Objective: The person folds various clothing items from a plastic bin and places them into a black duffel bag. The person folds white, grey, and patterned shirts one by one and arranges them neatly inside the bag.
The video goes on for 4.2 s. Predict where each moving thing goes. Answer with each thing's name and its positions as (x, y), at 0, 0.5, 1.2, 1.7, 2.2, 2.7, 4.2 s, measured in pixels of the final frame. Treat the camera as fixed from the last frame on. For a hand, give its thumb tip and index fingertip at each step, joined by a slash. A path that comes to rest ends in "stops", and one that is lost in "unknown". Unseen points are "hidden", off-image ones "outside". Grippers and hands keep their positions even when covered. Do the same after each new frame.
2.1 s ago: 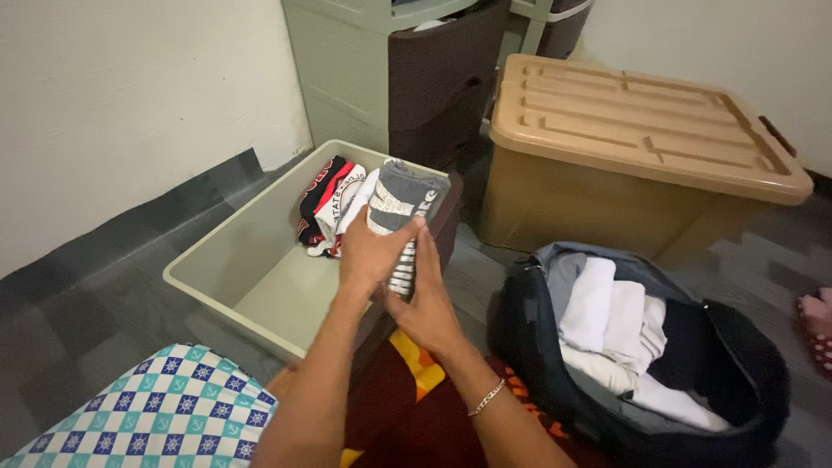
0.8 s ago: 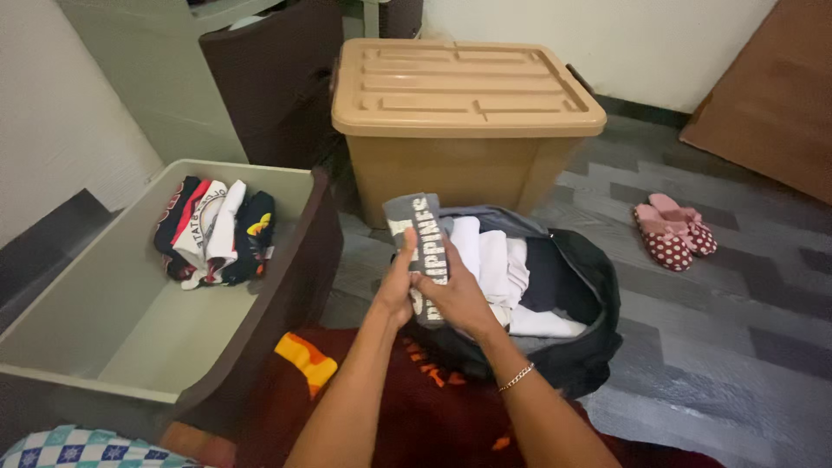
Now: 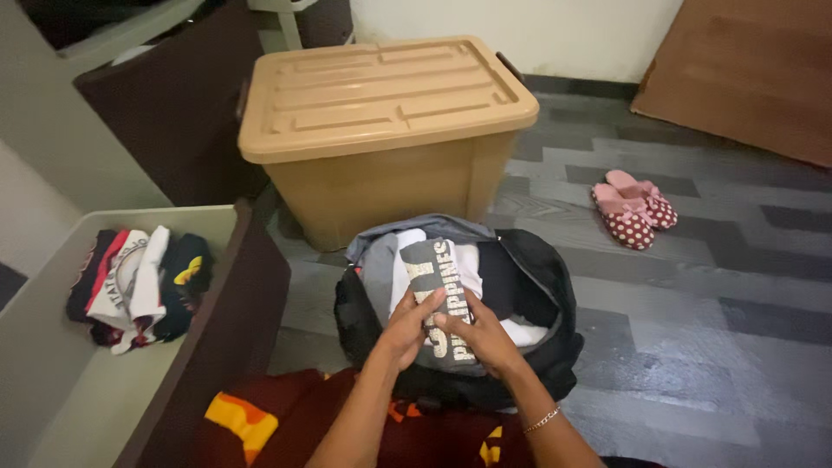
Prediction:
grey shirt with CITY PHILIPPINES print: (441, 299) (471, 307) (514, 312) (523, 318) (530, 293) (537, 297) (536, 303)
left hand: (441, 293)/(441, 281) (472, 302)/(462, 284) (528, 306)/(494, 280) (540, 311)/(508, 276) (545, 276)/(515, 251) (543, 304)/(508, 269) (553, 329)/(549, 313)
right hand: (439, 318)/(440, 292) (481, 312)/(485, 296) (565, 288)/(562, 271) (584, 284)/(570, 262) (585, 291)/(568, 264) (559, 302)/(568, 276) (574, 332)/(575, 333)

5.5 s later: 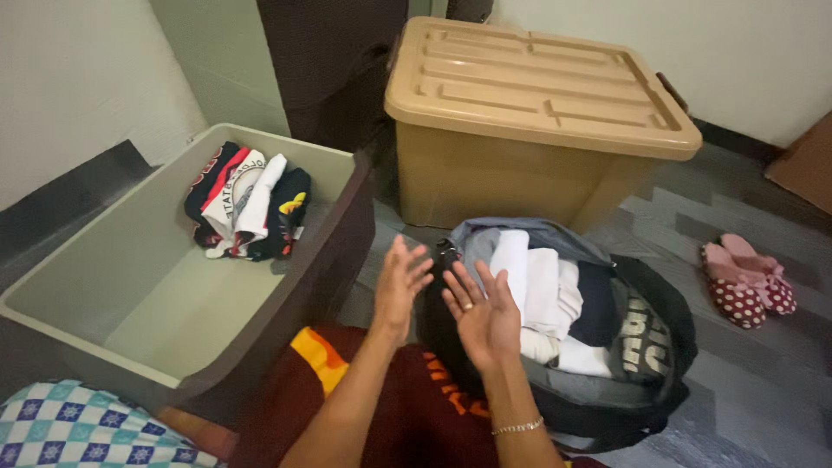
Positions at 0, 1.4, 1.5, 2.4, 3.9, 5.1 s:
grey FUBU shirt: hidden (303, 230) (297, 232) (295, 235) (240, 192) (159, 210)
left hand: (398, 250)/(401, 237) (310, 248)/(302, 229) (312, 263)/(306, 233) (331, 244)/(329, 225) (187, 204)/(207, 188) (191, 209)/(213, 193)
right hand: (507, 274)/(475, 261) (296, 200)/(302, 194) (273, 207)/(288, 189) (266, 233)/(274, 195) (259, 206)/(286, 200) (178, 236)/(145, 198)

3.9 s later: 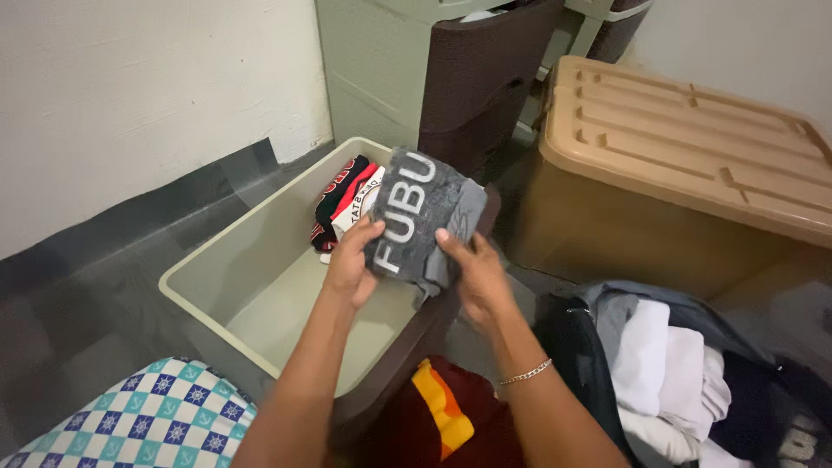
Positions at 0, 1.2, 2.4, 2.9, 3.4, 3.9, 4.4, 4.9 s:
grey FUBU shirt: (424, 218) (362, 229) (357, 254) (351, 262) (362, 252) (363, 243) (374, 243) (380, 243)
left hand: (381, 225)/(396, 210) (378, 228)/(394, 214) (325, 244)/(364, 212) (299, 242)/(350, 200) (295, 250)/(351, 200) (298, 245)/(347, 208) (306, 244)/(355, 215) (316, 243)/(366, 217)
right hand: (442, 238)/(454, 231) (394, 265)/(380, 225) (347, 326)/(334, 301) (343, 336)/(343, 292) (355, 295)/(350, 269) (357, 292)/(361, 253) (374, 255)/(386, 229) (389, 285)/(395, 232)

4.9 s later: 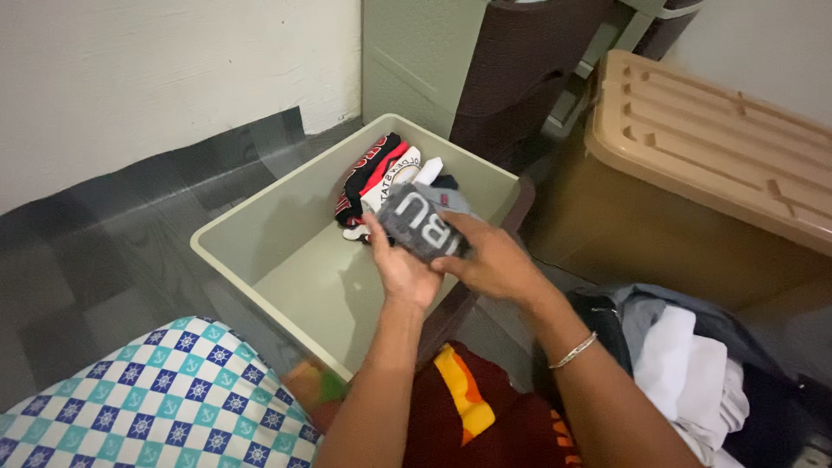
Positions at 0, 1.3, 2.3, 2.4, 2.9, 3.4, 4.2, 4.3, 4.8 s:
grey FUBU shirt: (428, 224) (450, 247) (548, 283) (558, 288) (612, 338) (695, 392) (815, 465) outside outside
left hand: (364, 217)/(415, 195) (438, 213)/(452, 211) (555, 253)/(537, 239) (559, 256)/(547, 244) (592, 271)/(607, 278) (706, 364)/(677, 345) outside/(818, 429) outside/(820, 438) (828, 415)/(804, 417)
right hand: (436, 267)/(445, 213) (505, 250)/(506, 237) (543, 337)/(583, 287) (558, 343)/(590, 294) (643, 368)/(643, 335) (743, 431)/(721, 394) outside outside outside

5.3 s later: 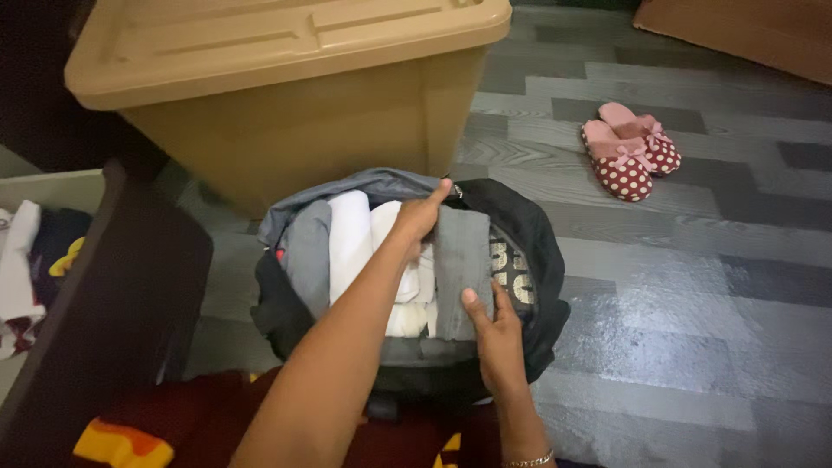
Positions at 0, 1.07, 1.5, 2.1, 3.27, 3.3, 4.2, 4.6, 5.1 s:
grey FUBU shirt: (462, 270) (457, 258) (464, 253) (463, 261) (453, 252) stops
left hand: (447, 185)/(446, 209) (481, 283)/(433, 226) (501, 277)/(464, 223) (499, 283)/(469, 241) (497, 297)/(482, 237) (497, 298)/(482, 237) (424, 288)/(410, 246) (415, 294)/(409, 255) (406, 311)/(410, 269)
right hand: (467, 295)/(487, 282) (497, 296)/(518, 268) (533, 280)/(549, 263) (567, 275)/(574, 271) (455, 256)/(462, 233) (454, 256)/(462, 232) (417, 273)/(438, 231) (413, 271)/(431, 233) (421, 274)/(436, 231)

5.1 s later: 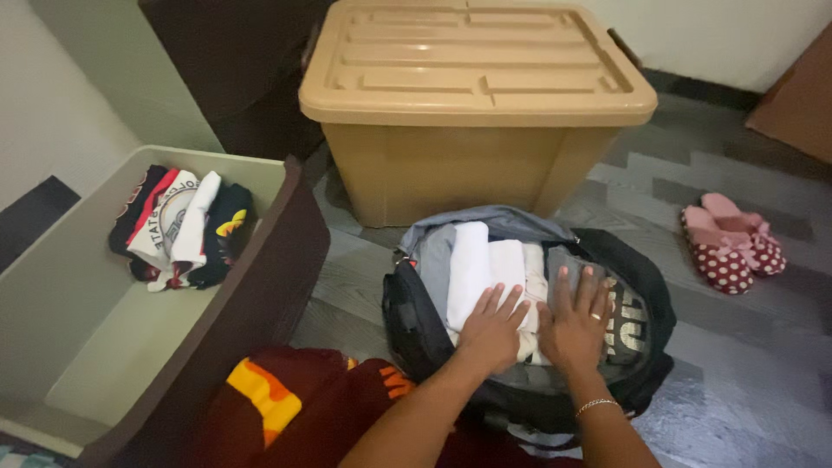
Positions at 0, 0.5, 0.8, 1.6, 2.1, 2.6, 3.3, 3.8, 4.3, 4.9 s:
grey FUBU shirt: (573, 289) (563, 289) (575, 294) (562, 305) stops
white and black shirt with red-outlined lettering: (194, 220) (194, 220) (194, 220) (194, 220) (194, 220) (194, 220) (194, 220) (191, 211) (180, 207) (165, 208)
left hand: (515, 336)/(527, 299) (499, 322)/(499, 318) (464, 306)/(465, 295) (357, 279)/(362, 269) (279, 267)/(287, 253) (220, 253)/(226, 243) (221, 260)/(214, 242) (220, 246)/(204, 232) (177, 241)/(185, 229) (129, 205)/(145, 197)
right hand: (540, 305)/(565, 269) (540, 296)/(556, 269) (534, 312)/(554, 283) (405, 256)/(412, 244) (319, 250)/(323, 237) (248, 236)/(253, 223) (215, 239)/(214, 227) stops

